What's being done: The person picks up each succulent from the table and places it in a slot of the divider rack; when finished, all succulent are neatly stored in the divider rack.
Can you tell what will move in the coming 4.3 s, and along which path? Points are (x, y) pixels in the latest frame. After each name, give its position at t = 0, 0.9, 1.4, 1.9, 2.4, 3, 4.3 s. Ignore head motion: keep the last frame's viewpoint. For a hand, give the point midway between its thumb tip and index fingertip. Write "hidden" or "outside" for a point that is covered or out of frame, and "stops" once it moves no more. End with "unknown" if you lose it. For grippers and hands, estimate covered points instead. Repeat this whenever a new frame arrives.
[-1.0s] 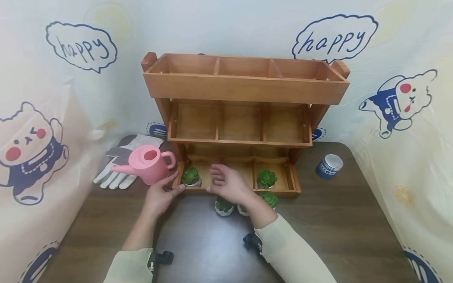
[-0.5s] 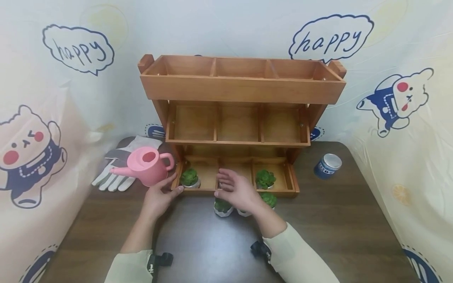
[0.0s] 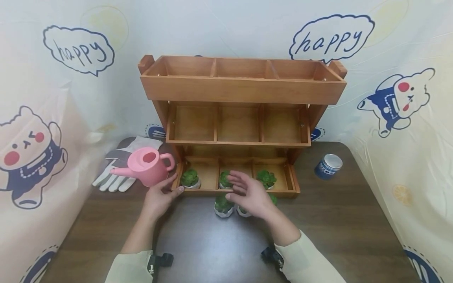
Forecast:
right hand: (221, 184) (241, 190) (252, 192) (260, 197) (263, 201) (262, 202) (259, 207)

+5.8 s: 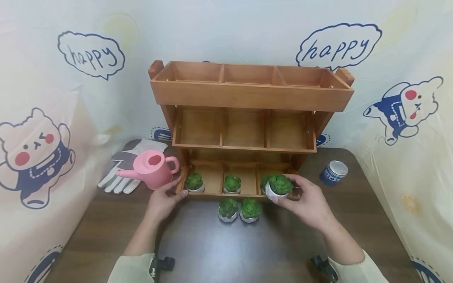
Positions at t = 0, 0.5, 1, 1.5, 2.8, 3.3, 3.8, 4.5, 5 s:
green succulent in white pot: (279, 188) (281, 174) (282, 160) (286, 148) (283, 136) stops
right hand: (272, 188) (274, 174) (275, 160) (280, 149) (275, 137) (276, 137) (280, 139) (284, 148) (279, 158)

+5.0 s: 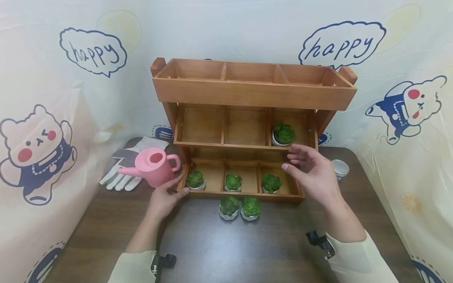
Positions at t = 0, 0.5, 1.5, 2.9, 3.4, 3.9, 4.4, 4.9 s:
right hand: (281, 157) (276, 165) (265, 180) (252, 201) (247, 205) (245, 208) (243, 211) (243, 212)

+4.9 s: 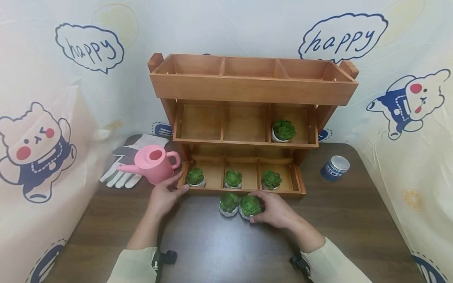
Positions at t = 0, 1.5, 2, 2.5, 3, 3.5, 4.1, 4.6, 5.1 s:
green succulent in white pot: (250, 208) (253, 195) (251, 185) (252, 176) (249, 166) (244, 155) (241, 141) (239, 130) (237, 128)
right hand: (243, 209) (246, 197) (245, 186) (244, 177) (242, 167) (237, 157) (234, 143) (232, 132) (230, 129)

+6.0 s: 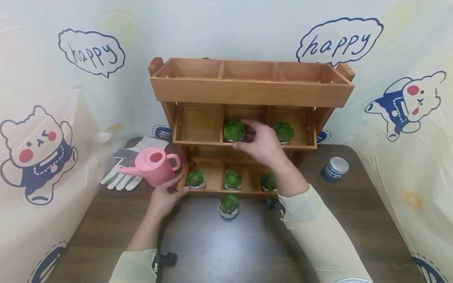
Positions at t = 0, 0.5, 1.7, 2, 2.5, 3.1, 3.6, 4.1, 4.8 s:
right hand: (231, 133) (233, 134) (243, 149) (243, 157) (241, 171) (238, 187) (234, 199) (231, 205) (223, 207)

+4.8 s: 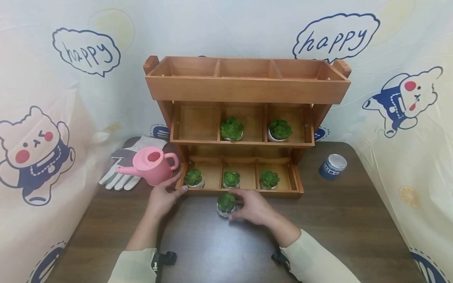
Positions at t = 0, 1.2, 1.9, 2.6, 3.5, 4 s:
green succulent in white pot: (226, 205) (224, 206) (222, 200) (215, 191) (205, 176) (199, 167)
right hand: (221, 205) (217, 207) (215, 201) (210, 191) (200, 177) (195, 168)

